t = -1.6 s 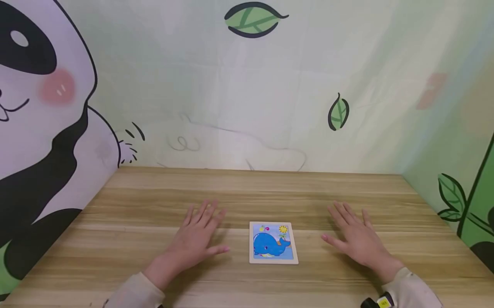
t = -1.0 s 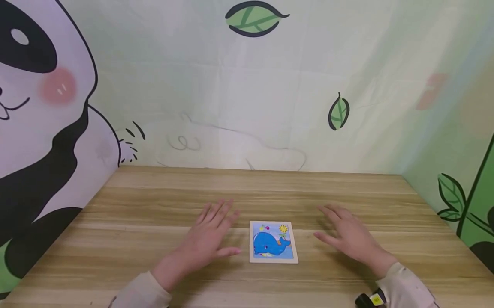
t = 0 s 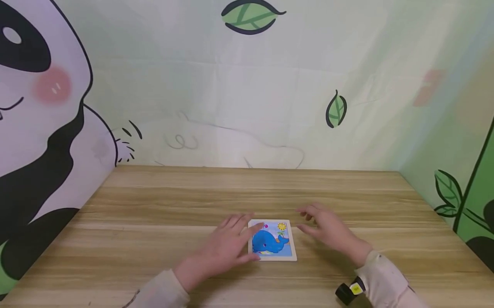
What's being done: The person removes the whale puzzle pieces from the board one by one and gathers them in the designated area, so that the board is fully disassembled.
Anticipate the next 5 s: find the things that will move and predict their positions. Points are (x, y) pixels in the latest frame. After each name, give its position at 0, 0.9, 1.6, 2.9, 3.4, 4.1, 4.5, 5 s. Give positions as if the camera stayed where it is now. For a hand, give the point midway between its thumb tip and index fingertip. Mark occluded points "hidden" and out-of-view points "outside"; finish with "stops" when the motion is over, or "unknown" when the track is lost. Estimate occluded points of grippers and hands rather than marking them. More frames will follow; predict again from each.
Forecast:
light blue corner puzzle piece: (257, 228) (257, 228) (257, 228) (257, 226) (256, 225) (262, 218) (274, 214) (286, 216)
left hand: (259, 233) (270, 251) (270, 254) stops
right hand: (290, 214) (269, 218) (257, 221) (256, 222) (256, 217) (260, 209) (271, 205) (282, 207)

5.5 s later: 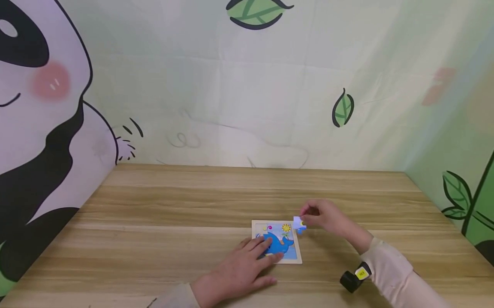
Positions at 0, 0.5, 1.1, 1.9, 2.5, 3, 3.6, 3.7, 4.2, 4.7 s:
light blue corner puzzle piece: (299, 223) (305, 228) (306, 229) (307, 229) (307, 230) (307, 230) (307, 230) (307, 230) (307, 230) hidden
right hand: (294, 213) (298, 216) (299, 217) (299, 218) (299, 217) (298, 212) (290, 208) (288, 208) (275, 211) (265, 219)

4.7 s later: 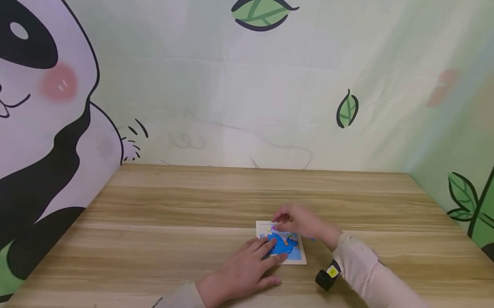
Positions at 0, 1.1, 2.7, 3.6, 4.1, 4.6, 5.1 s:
puzzle piece with pink fish: (275, 228) (276, 227) (280, 228) (280, 226) (286, 222) (295, 220) (306, 221)
right hand: (269, 220) (266, 226) (270, 217) (271, 215) (276, 211) (285, 210) (294, 211)

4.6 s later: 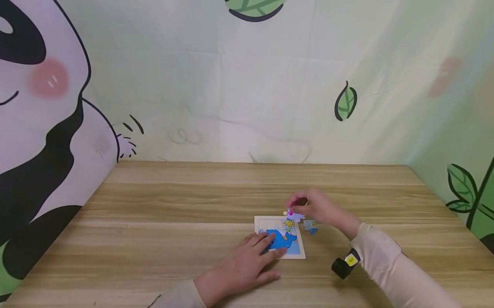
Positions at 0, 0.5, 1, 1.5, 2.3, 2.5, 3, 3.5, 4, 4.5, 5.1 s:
puzzle piece with pink fish: (293, 216) (305, 216) (315, 218) (322, 219) (326, 224) (326, 225) stops
right hand: (283, 205) (293, 206) (302, 208) (308, 208) (311, 213) (311, 214) (311, 215) (312, 213) (308, 210) (299, 210) (288, 211)

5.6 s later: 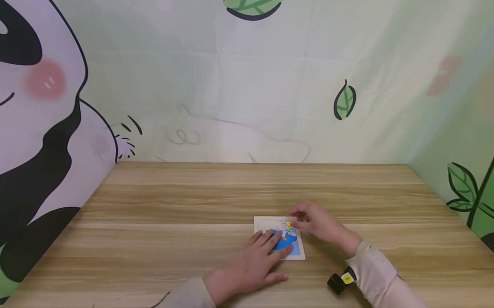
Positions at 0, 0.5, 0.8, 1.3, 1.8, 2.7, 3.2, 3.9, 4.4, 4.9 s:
puzzle piece with yellow sun: (288, 224) (288, 224) (288, 223) (289, 222) (289, 223) (291, 222) (302, 216) (316, 213) (327, 214) (335, 216)
right hand: (283, 215) (279, 218) (279, 219) (280, 218) (281, 215) (284, 212) (293, 206) (307, 204) (315, 205) (323, 207)

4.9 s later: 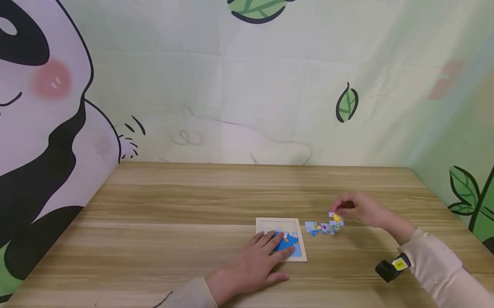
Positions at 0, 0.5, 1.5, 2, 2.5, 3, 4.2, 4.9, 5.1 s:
puzzle piece with yellow sun: (337, 218) (341, 225) (346, 229) (346, 230) (345, 231) (345, 230) hidden hidden hidden
right hand: (325, 209) (328, 214) (332, 218) (331, 219) (330, 218) (323, 213) (301, 216) (292, 223) (288, 224)

